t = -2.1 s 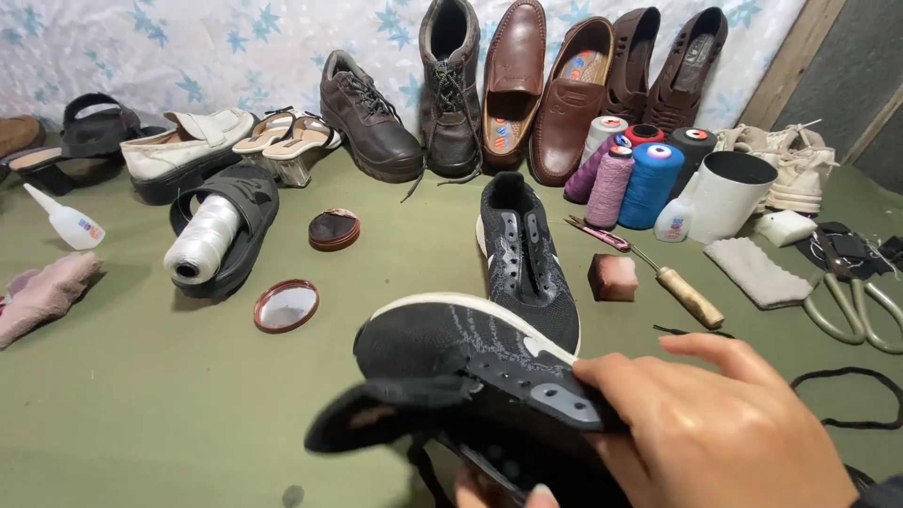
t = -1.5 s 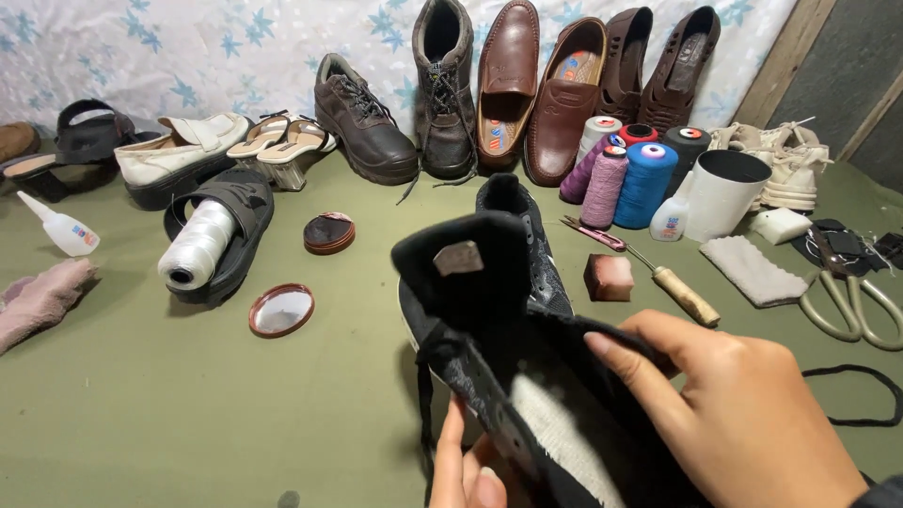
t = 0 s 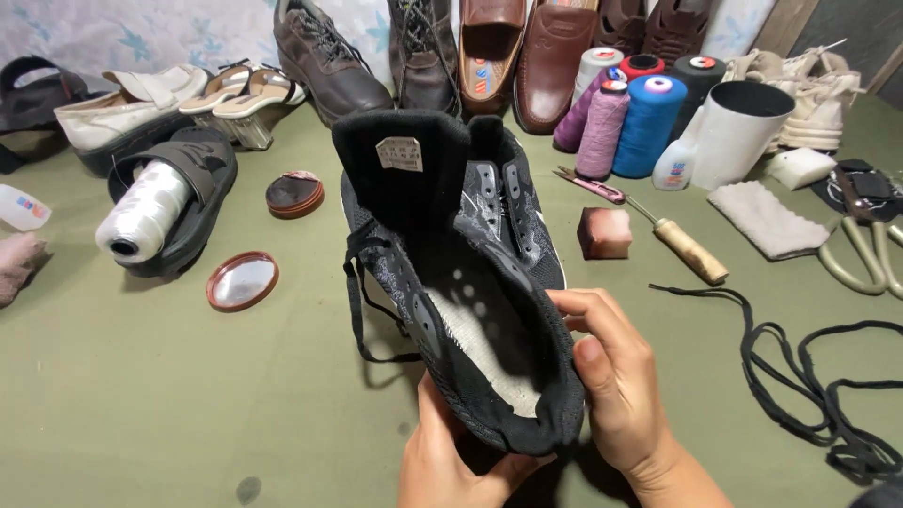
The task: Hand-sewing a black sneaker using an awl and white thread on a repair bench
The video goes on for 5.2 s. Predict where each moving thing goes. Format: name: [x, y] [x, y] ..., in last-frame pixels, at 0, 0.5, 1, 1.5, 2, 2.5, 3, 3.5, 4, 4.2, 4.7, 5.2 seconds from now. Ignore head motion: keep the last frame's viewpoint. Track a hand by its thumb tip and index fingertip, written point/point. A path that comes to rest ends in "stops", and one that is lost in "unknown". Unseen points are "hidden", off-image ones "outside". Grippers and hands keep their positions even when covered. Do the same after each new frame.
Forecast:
black sneaker with raised tongue: [459, 303] [456, 308] [455, 308] [458, 304] [457, 298] [445, 307] [367, 93] [371, 91] [385, 96] [395, 96] stops
black unlaced sneaker: [511, 205] [511, 205] [511, 205] [511, 205] [511, 205] [511, 205] [511, 205] [511, 205] [511, 205] [511, 205] [513, 228] [504, 221]
left hand: [547, 453]/[461, 365] [544, 454]/[455, 356] [544, 446]/[457, 360] [553, 455]/[458, 356] [459, 442]/[445, 332] [428, 379]/[425, 325] [324, 70]/[335, 66] [355, 81]/[359, 80] [401, 135]/[338, 100] [508, 240]/[429, 183] [539, 294]/[458, 266] [547, 304]/[444, 262]
right hand: [588, 339]/[541, 307] [581, 347]/[539, 307] [578, 351]/[538, 311] [585, 349]/[535, 310] [546, 379]/[521, 328] [550, 348]/[531, 295] [531, 329]/[547, 276] [526, 331]/[543, 274] [523, 334]/[538, 276] [523, 337]/[538, 279] [556, 317]/[565, 290] [568, 314]/[555, 277]

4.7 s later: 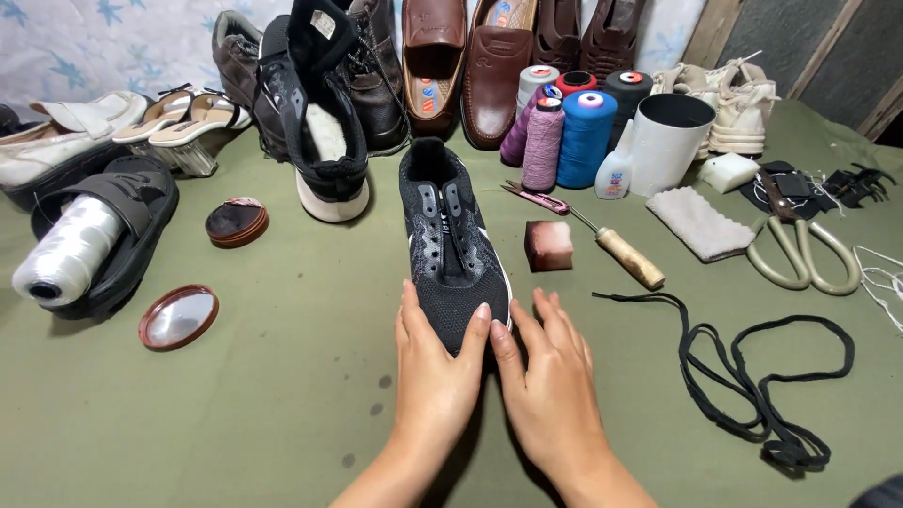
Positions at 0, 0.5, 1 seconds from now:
black unlaced sneaker: [451, 247] [440, 242] [436, 306]
left hand: [482, 311]/[406, 286] [489, 321]/[389, 284] [406, 384]/[401, 342]
right hand: [501, 332]/[512, 304] [506, 331]/[496, 293] [494, 341]/[499, 275]

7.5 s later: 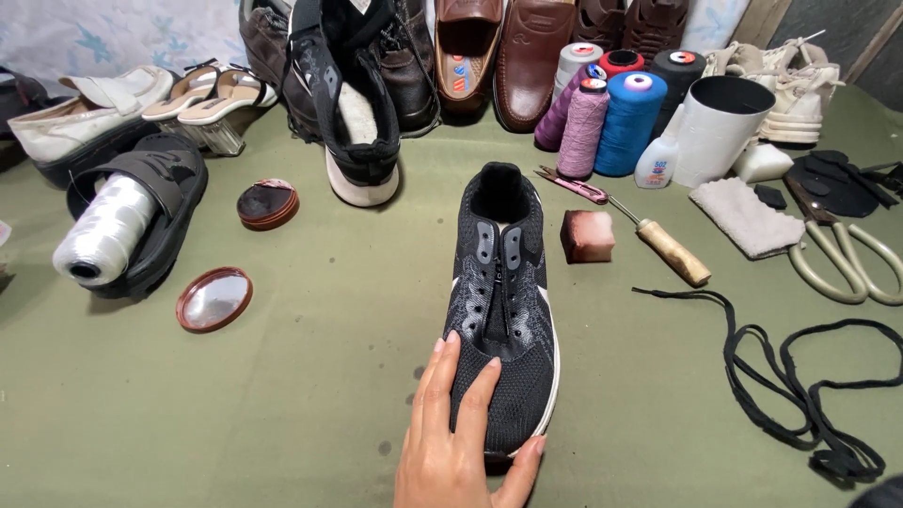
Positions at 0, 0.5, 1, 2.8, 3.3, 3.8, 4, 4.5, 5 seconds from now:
black unlaced sneaker: [502, 308] [495, 316] [478, 293] [452, 292] stops
large white thread spool: [104, 230] [104, 230] [104, 230] hidden [577, 454] [474, 434] [476, 456] [365, 491] [319, 392]
left hand: [534, 427]/[497, 365] [534, 430]/[497, 368] [504, 415]/[481, 341] unknown

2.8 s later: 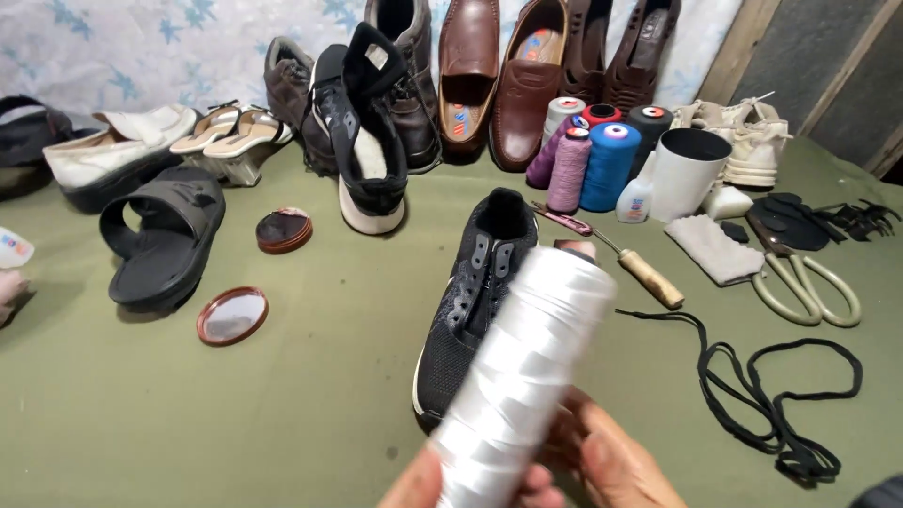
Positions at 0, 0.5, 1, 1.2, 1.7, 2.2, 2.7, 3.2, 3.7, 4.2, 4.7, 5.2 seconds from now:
large white thread spool: hidden [583, 442] [485, 440] [490, 456] [405, 469] [352, 393] [362, 392] [355, 378] [350, 356] [339, 372] stops
right hand: [588, 440]/[542, 384] [589, 363]/[524, 356] [670, 446]/[652, 455] [666, 439]/[658, 450] [807, 320]/[798, 337] [755, 290]/[758, 300] [707, 290]/[706, 298] [706, 290]/[708, 304] [724, 289]/[726, 307] [705, 302]/[707, 319] [695, 307]/[703, 314] [829, 276]/[813, 272]

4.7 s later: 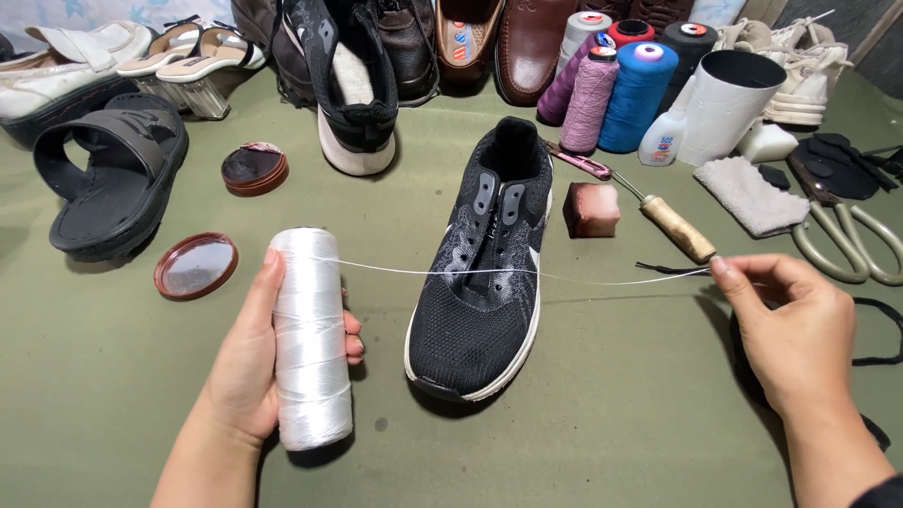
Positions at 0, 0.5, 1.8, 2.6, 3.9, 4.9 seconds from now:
pink thread snips: [580, 162] [580, 162] [580, 162] [580, 162] [801, 115] [825, 196]
wooden-handled awl: [673, 224] [673, 224] [673, 224] [673, 224] [673, 224] [815, 199]
right hand: [724, 262]/[732, 270] [880, 229]/[859, 223] [712, 234]/[714, 214] [648, 209]/[646, 173] [802, 146]/[777, 129] [793, 221]/[820, 224]

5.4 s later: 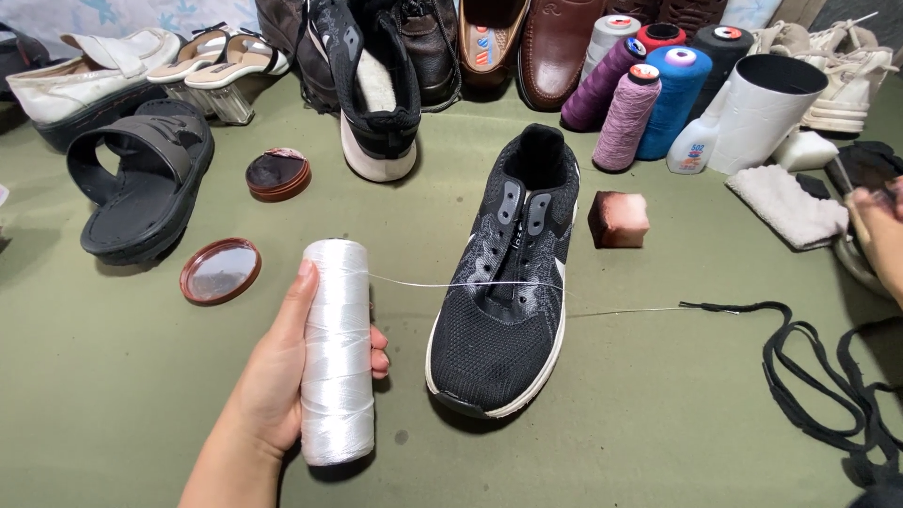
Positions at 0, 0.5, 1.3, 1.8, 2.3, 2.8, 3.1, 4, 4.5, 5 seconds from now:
large white thread spool: [337, 353] [336, 351] [336, 350] [337, 351] [338, 354] [335, 352] [337, 353] [303, 390] [295, 398] [287, 411]
pink thread snips: [861, 190] [787, 286] [807, 278] [734, 302] [766, 280] [790, 279] [790, 259] [382, 405] [372, 381] [357, 385]
loose black shoelace: [825, 384] [818, 402] [800, 396] stops
left hand: [308, 264]/[366, 300] [308, 262]/[367, 302] [306, 261]/[368, 303] [306, 263]/[367, 303] [308, 264]/[369, 305] [305, 265]/[367, 306] [292, 262]/[366, 302] [288, 279]/[313, 332] [308, 313]/[284, 381] [295, 326]/[263, 409]
right hand: [850, 191]/[873, 203] [730, 305]/[746, 313] [748, 281]/[764, 284] [691, 312]/[700, 317] [719, 294]/[714, 290] [741, 289]/[756, 288] [756, 266]/[776, 268] [377, 344]/[348, 420] [367, 320]/[349, 393] [345, 329]/[340, 402]

